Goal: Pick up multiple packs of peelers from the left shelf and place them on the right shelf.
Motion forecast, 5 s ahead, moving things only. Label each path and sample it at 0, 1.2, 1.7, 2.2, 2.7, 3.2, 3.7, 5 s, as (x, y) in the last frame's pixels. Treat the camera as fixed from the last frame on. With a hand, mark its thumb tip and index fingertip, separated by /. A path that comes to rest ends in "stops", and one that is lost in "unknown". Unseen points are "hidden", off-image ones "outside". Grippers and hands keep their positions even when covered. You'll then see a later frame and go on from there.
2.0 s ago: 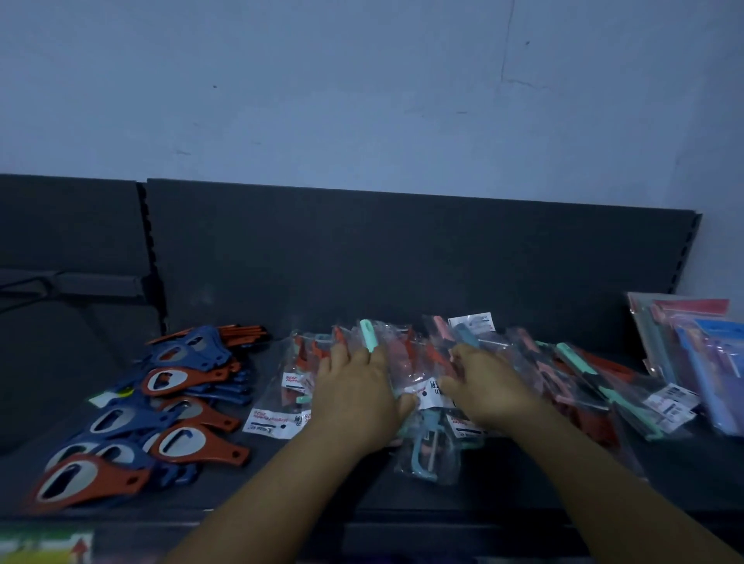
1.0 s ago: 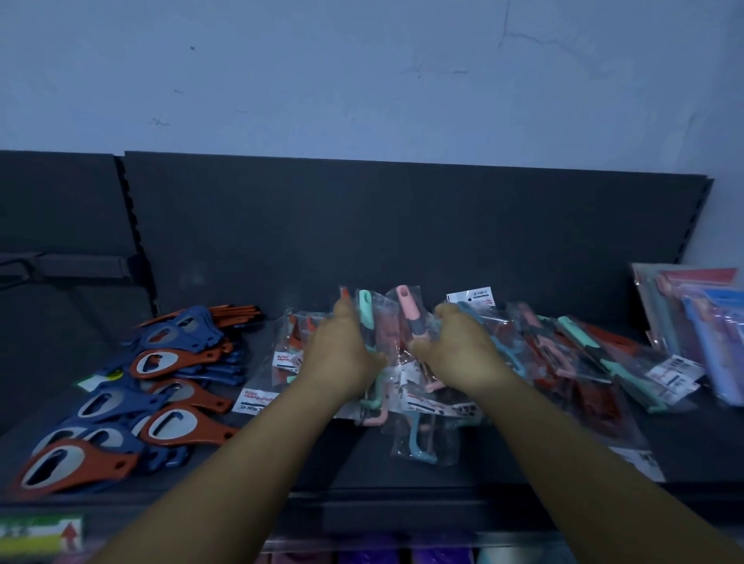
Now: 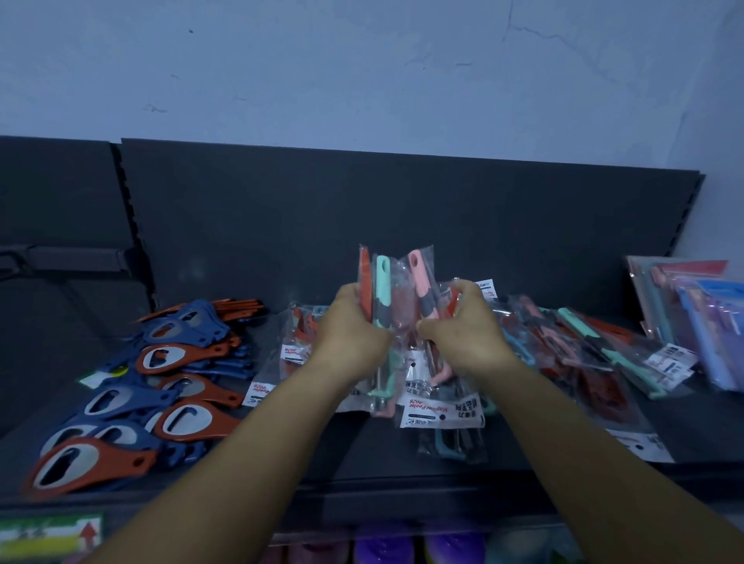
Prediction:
mint green peeler pack: (382, 320) outside hidden hidden hidden hidden hidden hidden
pink peeler pack: (386, 405) outside hidden hidden hidden hidden hidden hidden
pink and grey peeler pack: (427, 306) outside hidden hidden hidden hidden hidden hidden
orange peeler pack: (365, 291) outside hidden hidden hidden hidden hidden hidden
orange peeler pack: (451, 305) outside hidden hidden hidden hidden hidden hidden
left hand: (392, 330)/(382, 292) outside unknown
right hand: (419, 326)/(440, 285) outside unknown

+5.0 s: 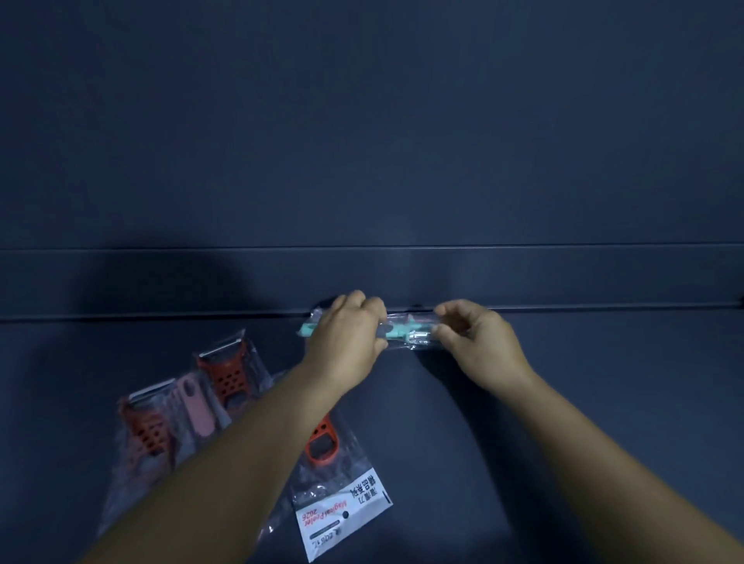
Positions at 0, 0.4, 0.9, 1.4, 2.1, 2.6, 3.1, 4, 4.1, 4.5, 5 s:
mint green peeler pack: (391, 331) (397, 346) (412, 335) stops
pink peeler pack: hidden (398, 324) (418, 315) (410, 313) stops
pink and grey peeler pack: (203, 424) (203, 424) (203, 424) (211, 479) (187, 474) (359, 367) (413, 344) stops
orange peeler pack: (148, 442) (148, 442) (148, 442) (148, 442) (148, 442) (148, 442) (148, 442) (148, 442) (148, 442) (88, 497) (50, 474)
orange peeler pack: (230, 378) (230, 378) (230, 378) (230, 378) (230, 378) (230, 378) (230, 378) (212, 387) (209, 389) (203, 416) (214, 407)
orange peeler pack: (319, 437) (319, 437) (319, 437) (305, 402) (339, 402) (339, 402) (339, 402) (317, 389) (319, 388) (262, 394) (253, 383)
left hand: (386, 335)/(382, 313) (373, 346)/(379, 310) (393, 333)/(400, 292) (227, 406)/(253, 363) (199, 431)/(220, 419) (328, 351)/(341, 344) (387, 344)/(400, 327) (224, 400)/(214, 377) (225, 406)/(206, 376) (78, 493)/(151, 427) (129, 447)/(81, 425)
right hand: (436, 327)/(433, 316) (449, 342)/(434, 316) (463, 332)/(449, 300) (269, 419)/(274, 383) (223, 476)/(244, 448) (416, 365)/(410, 358) (478, 347)/(469, 332) (292, 410)/(313, 372) (290, 410)/(315, 375) (200, 422)/(240, 381) (176, 406)/(252, 368)

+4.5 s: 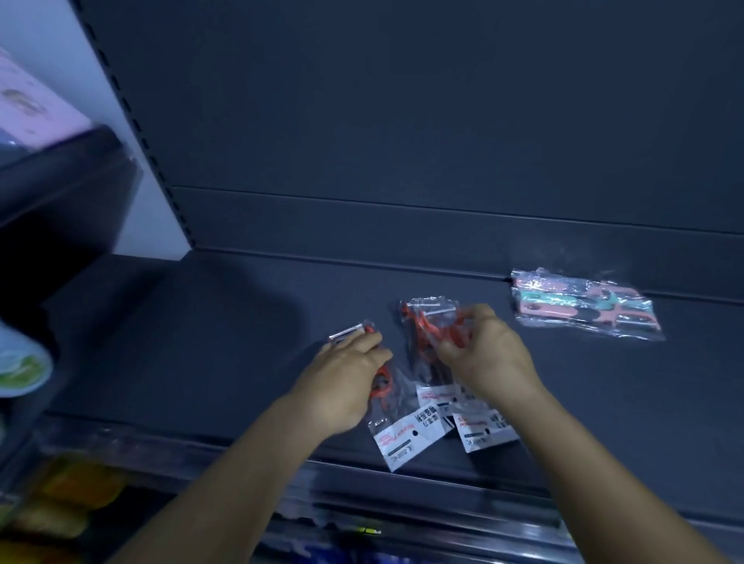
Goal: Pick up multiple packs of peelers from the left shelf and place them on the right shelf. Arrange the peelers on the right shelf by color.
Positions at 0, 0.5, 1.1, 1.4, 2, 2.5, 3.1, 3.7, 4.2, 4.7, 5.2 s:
orange peeler pack: (374, 374) (365, 349) (316, 289) (287, 261) (178, 211) (178, 211) (178, 211) (178, 211) hidden hidden hidden
orange peeler pack: (423, 340) (424, 335) (401, 306) (376, 297) (290, 278) (294, 271) (285, 267) (292, 265) (247, 256) (179, 274) (179, 274)
orange peeler pack: (451, 335) (437, 326) (414, 307) (394, 300) (305, 294) (299, 286) (286, 291) (291, 287) (251, 274) (175, 290) (175, 290)
left hand: (357, 373)/(396, 338) (384, 348)/(337, 330) (303, 310)/(311, 297) (283, 281)/(309, 255) (298, 273)/(300, 277) (288, 278)/(299, 271) (276, 294)/(290, 266) (280, 288)/(302, 256) (253, 287)/(257, 248) outside outside
right hand: (438, 339)/(460, 315) (410, 326)/(456, 309) (400, 315)/(429, 301) (378, 307)/(402, 294) (281, 297)/(311, 270) (322, 293)/(341, 276) (318, 293)/(324, 284) (316, 291)/(328, 267) (268, 279)/(281, 240) (20, 277)/(20, 222) outside

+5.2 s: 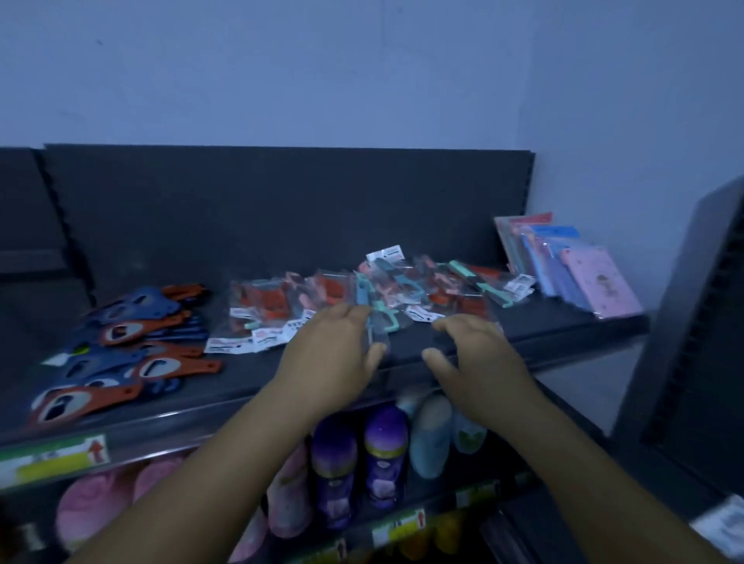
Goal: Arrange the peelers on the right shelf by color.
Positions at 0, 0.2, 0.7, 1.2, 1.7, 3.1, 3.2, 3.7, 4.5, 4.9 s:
orange peeler pack: (267, 301) (267, 301) (276, 292) (285, 297) (272, 269) (345, 195) (375, 186) outside outside outside
orange peeler pack: hidden hidden hidden hidden hidden (362, 217) (392, 210) outside hidden outside
orange peeler pack: (332, 288) (332, 288) (320, 286) (319, 288) (310, 271) (387, 175) (423, 160) outside hidden hidden
mint green peeler pack: hidden hidden hidden hidden hidden (339, 198) (368, 189) outside outside hidden
light blue peeler pack: hidden hidden hidden hidden hidden (361, 310) (384, 314) outside hidden hidden
left hand: (384, 339)/(373, 298) (318, 325)/(302, 296) (294, 297)/(255, 283) (293, 300)/(251, 285) (286, 291)/(245, 267) (363, 235)/(348, 205) (392, 227)/(377, 191) outside unknown
right hand: (425, 344)/(432, 317) (360, 327)/(369, 300) (318, 300)/(330, 289) (322, 300)/(332, 269) (305, 282)/(316, 276) (377, 196)/(362, 194) (411, 187)/(393, 180) outside unknown

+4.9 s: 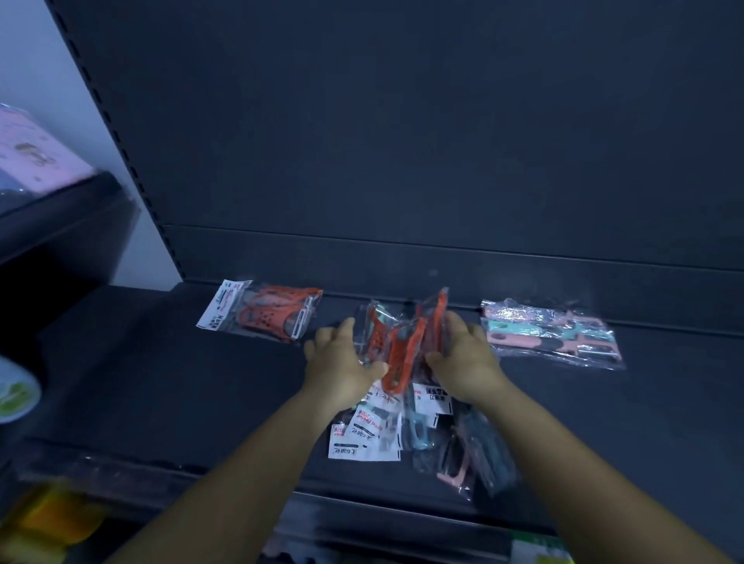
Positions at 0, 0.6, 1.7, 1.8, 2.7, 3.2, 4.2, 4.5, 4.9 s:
orange peeler pack: (378, 335) (384, 338) (370, 312) (351, 307) (236, 358) (219, 362) (239, 351) (247, 354) (260, 329)
orange peeler pack: (401, 355) (397, 355) (386, 327) (367, 321) (241, 392) (253, 391) (244, 381) (248, 382) (252, 359)
orange peeler pack: (437, 326) (434, 333) (429, 328) (413, 319) (258, 404) (231, 401) (210, 409) (217, 407) (221, 381)
light blue peeler pack: (486, 442) (482, 421) stops
pink peeler pack: (458, 459) (462, 430) stops
left hand: (385, 358)/(347, 314) (382, 339)/(367, 322) (373, 328)/(369, 321) (351, 327)/(347, 318) (227, 399)/(246, 353) (193, 381)/(205, 365) (226, 361)/(232, 339) (224, 371)/(235, 354) (239, 335)/(255, 312)
right hand: (431, 352)/(436, 317) (427, 337)/(430, 322) (433, 295)/(428, 297) (424, 292)/(417, 289) (313, 363)/(311, 365) (304, 371)/(294, 383) (270, 393)/(277, 379) (282, 389)/(285, 374) (290, 373)/(284, 366)

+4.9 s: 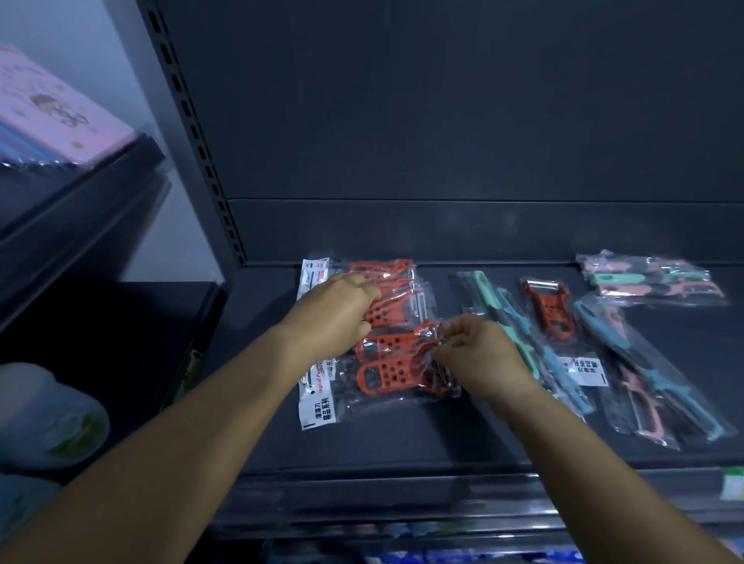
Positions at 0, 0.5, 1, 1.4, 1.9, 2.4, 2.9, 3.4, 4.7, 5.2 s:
orange peeler pack: (392, 343) (390, 320) (398, 325) (390, 325) (379, 324) (379, 324) (379, 324) (379, 324) hidden hidden
orange peeler pack: (394, 372) (387, 343) (393, 346) (391, 346) (388, 345) (388, 345) (388, 345) (388, 345) hidden hidden
mint green peeler pack: (501, 320) (501, 320) (501, 320) (501, 320) (523, 329) (528, 337) (534, 343) (586, 305) outside hidden
light blue peeler pack: (544, 352) (544, 352) (544, 352) (544, 352) (538, 334) (548, 338) (562, 340) (606, 294) outside (717, 288)
left hand: (369, 319)/(374, 292) (382, 342)/(386, 289) (385, 348)/(391, 293) (429, 343)/(443, 286) (491, 340)/(530, 317) (510, 335)/(540, 321) (511, 338)/(539, 328) (570, 311)/(578, 294) outside/(720, 260) (679, 287)/(701, 268)
right hand: (440, 353)/(436, 346) (423, 337)/(416, 330) (411, 337)/(425, 329) (444, 336)/(460, 293) (575, 372)/(552, 342) (589, 370)/(572, 341) (610, 375)/(588, 355) (646, 336)/(619, 312) outside outside

